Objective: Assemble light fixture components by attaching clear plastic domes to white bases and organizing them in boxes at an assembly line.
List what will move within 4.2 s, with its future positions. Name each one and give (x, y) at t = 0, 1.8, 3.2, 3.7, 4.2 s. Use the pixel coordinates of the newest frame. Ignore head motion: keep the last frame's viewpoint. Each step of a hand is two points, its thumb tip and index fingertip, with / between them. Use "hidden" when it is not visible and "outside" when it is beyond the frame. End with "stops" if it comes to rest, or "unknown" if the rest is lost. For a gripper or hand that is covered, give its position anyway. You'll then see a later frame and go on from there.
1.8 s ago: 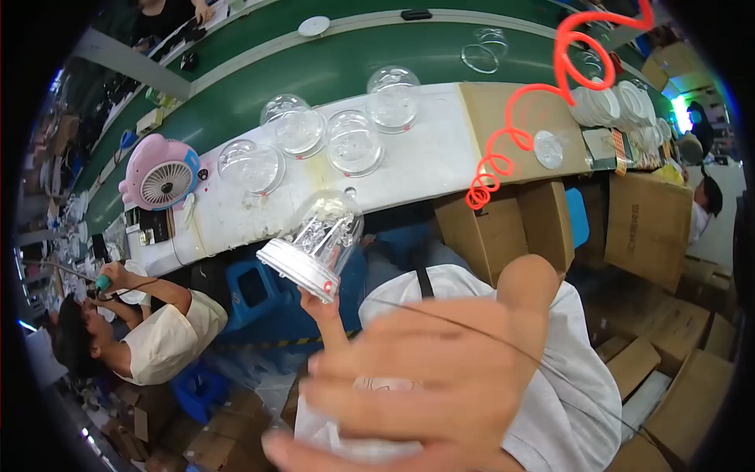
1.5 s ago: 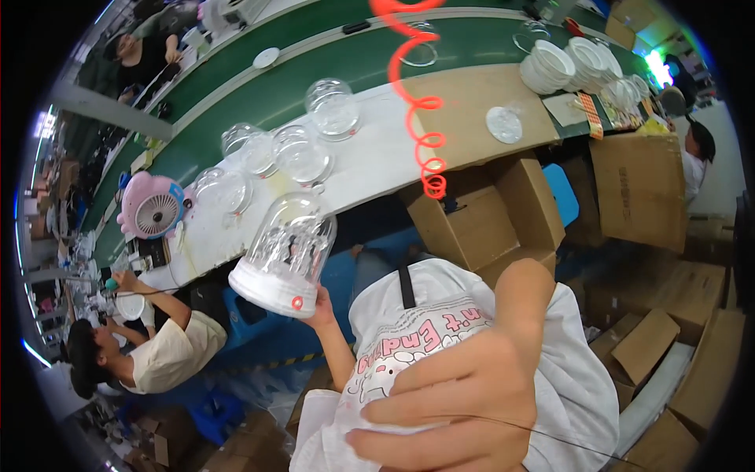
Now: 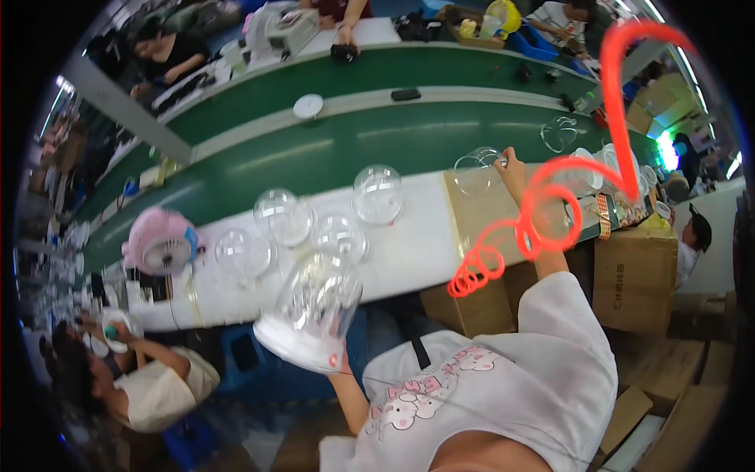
clear dome lamp with white base and wired bottom plate: (311, 312) (410, 375) (413, 365) (413, 375) (412, 377)
clear plastic dome: (478, 171) (459, 218) stops
left hand: (319, 335)/(308, 319) (344, 371)/(366, 339) (344, 361)/(361, 360) (359, 377)/(353, 378) (359, 378)/(353, 379)
right hand: (495, 158)/(503, 153) (472, 342)/(457, 321) (452, 298)/(428, 302) (463, 310)/(438, 306) (462, 313)/(439, 309)

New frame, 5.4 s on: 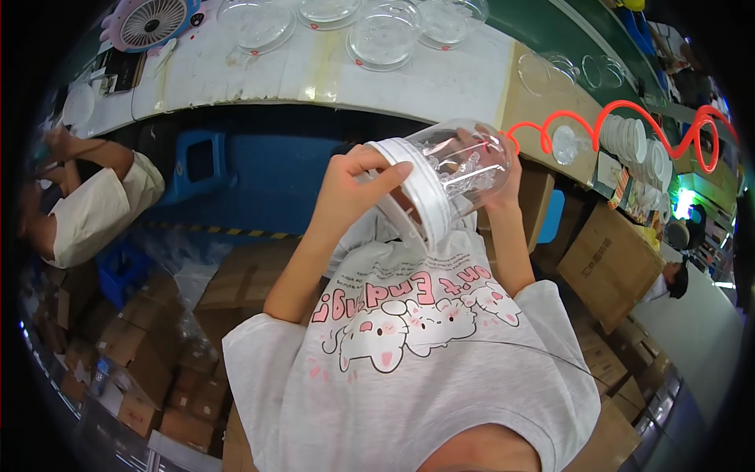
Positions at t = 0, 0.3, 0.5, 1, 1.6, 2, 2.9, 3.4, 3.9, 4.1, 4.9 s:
clear dome lamp with white base and wired bottom plate: (436, 183) (443, 185) (442, 191) (451, 208) (452, 210) (448, 198) (329, 114) (97, 101) hidden hidden hidden
left hand: (402, 172)/(400, 174) (387, 193)/(392, 187) (379, 204)/(387, 192) (395, 226)/(401, 213) (401, 228)/(409, 213) (383, 207)/(391, 216) (167, 242)/(209, 270) (114, 207)/(137, 228) (81, 196)/(106, 184) (82, 154)/(103, 148) (173, 122)/(170, 122)
right hand: (507, 137)/(478, 128) (539, 143)/(507, 123) (542, 147)/(511, 126) (560, 169)/(530, 141) (558, 175)/(536, 151) (541, 153)/(518, 136) (364, 110)/(340, 107) (252, 91)/(221, 99) (281, 97)/(269, 109) (377, 115)/(360, 115) (84, 178)/(60, 157)

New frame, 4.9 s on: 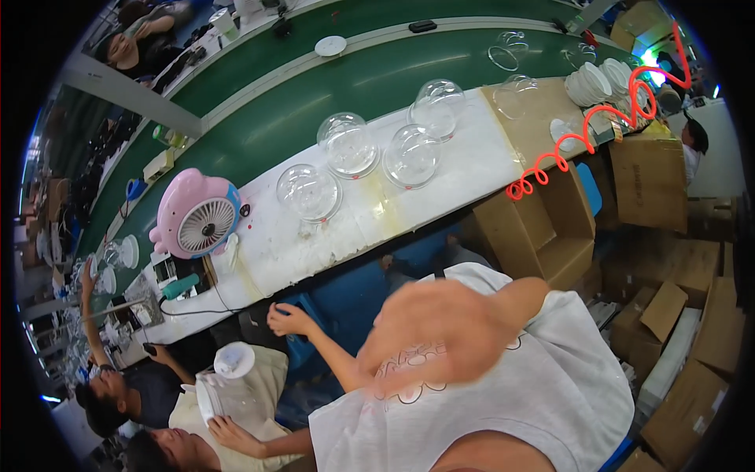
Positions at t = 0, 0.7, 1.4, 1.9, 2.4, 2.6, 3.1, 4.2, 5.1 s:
clear dome assembly with ornament and white ring: (412, 155) (412, 155) (413, 161) (370, 210) stops
white base ring: hidden hidden hidden hidden hidden hidden hidden (595, 143) (467, 238)
clear crystal ornament on disc: (563, 133) (563, 133) (563, 133) (563, 133) (563, 133) (563, 133) (568, 133) (609, 128) (570, 132)
left hand: (279, 304)/(275, 305) (337, 318)/(336, 317) (383, 185)/(387, 185) (351, 234)/(351, 233) (338, 241)/(337, 236) (336, 246)/(335, 243) (399, 244)/(399, 241) (596, 184)/(575, 148) (449, 251)/(445, 239)
right hand: (398, 367)/(376, 366) (518, 74)/(530, 67) (440, 172)/(430, 159) (406, 215)/(393, 202) (451, 232)/(440, 225) (542, 213)/(534, 213) (557, 129)/(560, 133) (620, 161)/(611, 151) (589, 133)/(588, 129)

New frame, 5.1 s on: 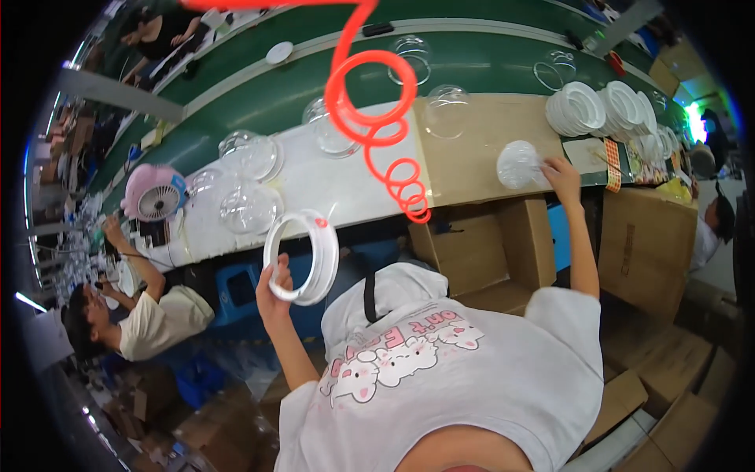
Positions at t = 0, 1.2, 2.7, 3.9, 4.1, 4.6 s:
clear plastic dome: (447, 111) (447, 111) (447, 111) (447, 113) (408, 117) (286, 173)
white base ring: (301, 257) (322, 304) (342, 215) (316, 194) stops
clear crystal ornament on disc: (520, 164) (303, 292) (342, 210) (315, 191) stops
left hand: (269, 264)/(279, 252) (330, 255)/(340, 252) (307, 216)/(322, 212) (330, 212)/(293, 198) stops
right hand: (545, 169)/(548, 164) (295, 268)/(298, 260) (360, 195)/(359, 186) (461, 96)/(475, 93) (430, 115)/(443, 115) (293, 164)/(299, 156)

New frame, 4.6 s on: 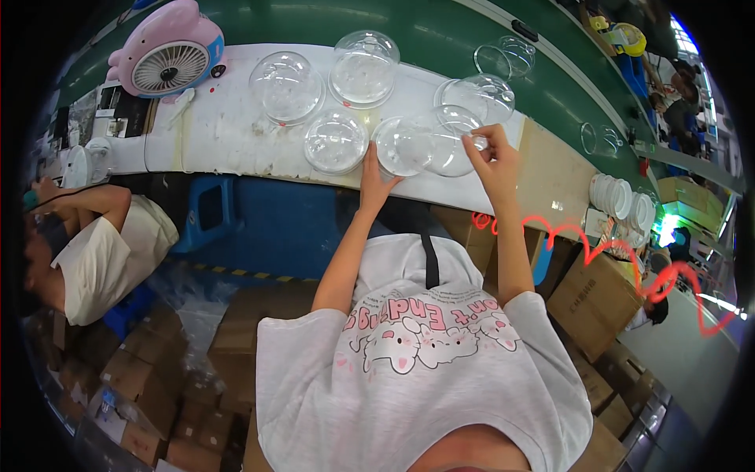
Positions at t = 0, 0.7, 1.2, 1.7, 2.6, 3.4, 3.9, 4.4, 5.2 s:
clear plastic dome: (444, 140) (413, 145) stops
right hand: (466, 142)/(478, 138) (425, 146)/(436, 139) (427, 149)/(436, 140) (425, 147)/(433, 138) (427, 149)/(433, 138) (429, 148)/(434, 139) (427, 152)/(431, 143) (429, 149)/(434, 142) (424, 153)/(430, 144)

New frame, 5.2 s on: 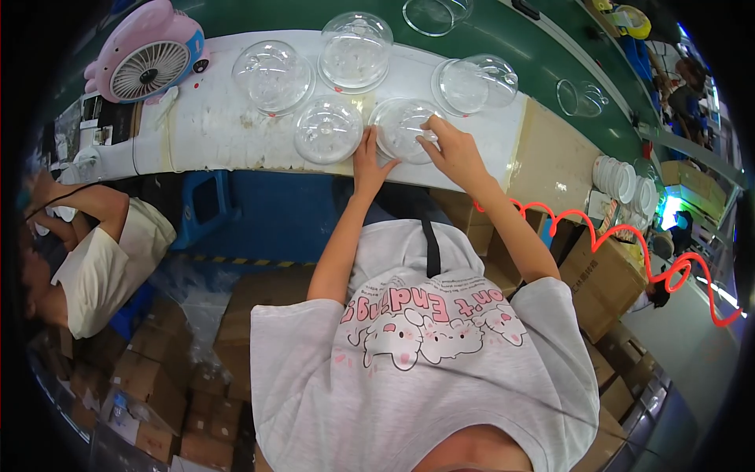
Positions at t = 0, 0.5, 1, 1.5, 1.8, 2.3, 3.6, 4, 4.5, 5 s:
clear plastic dome: (410, 130) (414, 130) (408, 128) (404, 123) (404, 123) (404, 123) (404, 123) (404, 123) (404, 123) (389, 125)
clear dome assembly with ornament and white ring: (328, 129) (328, 129) (328, 129) (328, 129) (328, 129) (328, 129) (323, 131) (309, 151) (241, 152) (233, 144)
white base ring: (399, 131) (400, 129) (402, 129) (399, 125) (399, 125) (399, 125) (399, 125) (399, 125) (399, 125) (384, 126)
clear crystal ornament on disc: (402, 130) (404, 127) (406, 128) (401, 123) (401, 123) (401, 123) (401, 123) (401, 123) (401, 123) (387, 125)
clear plastic dome: (436, 13) (436, 13) (436, 13) (436, 13) outside outside (519, 122) stops
left hand: (399, 161)/(375, 127) (400, 160)/(375, 126) (350, 184)/(346, 174) (335, 187)/(332, 180) (343, 200)/(340, 194) (336, 185)/(289, 181) (347, 157)/(290, 142) (336, 170)/(283, 160) (283, 165)/(237, 157) (270, 160)/(217, 155)
right hand: (422, 141)/(429, 131) (425, 136)/(436, 124) (416, 169)/(436, 141) (450, 96)/(455, 99) outside outside (409, 194)/(400, 176) (360, 166)/(359, 144) (432, 165)/(437, 151) (413, 152)/(413, 131)

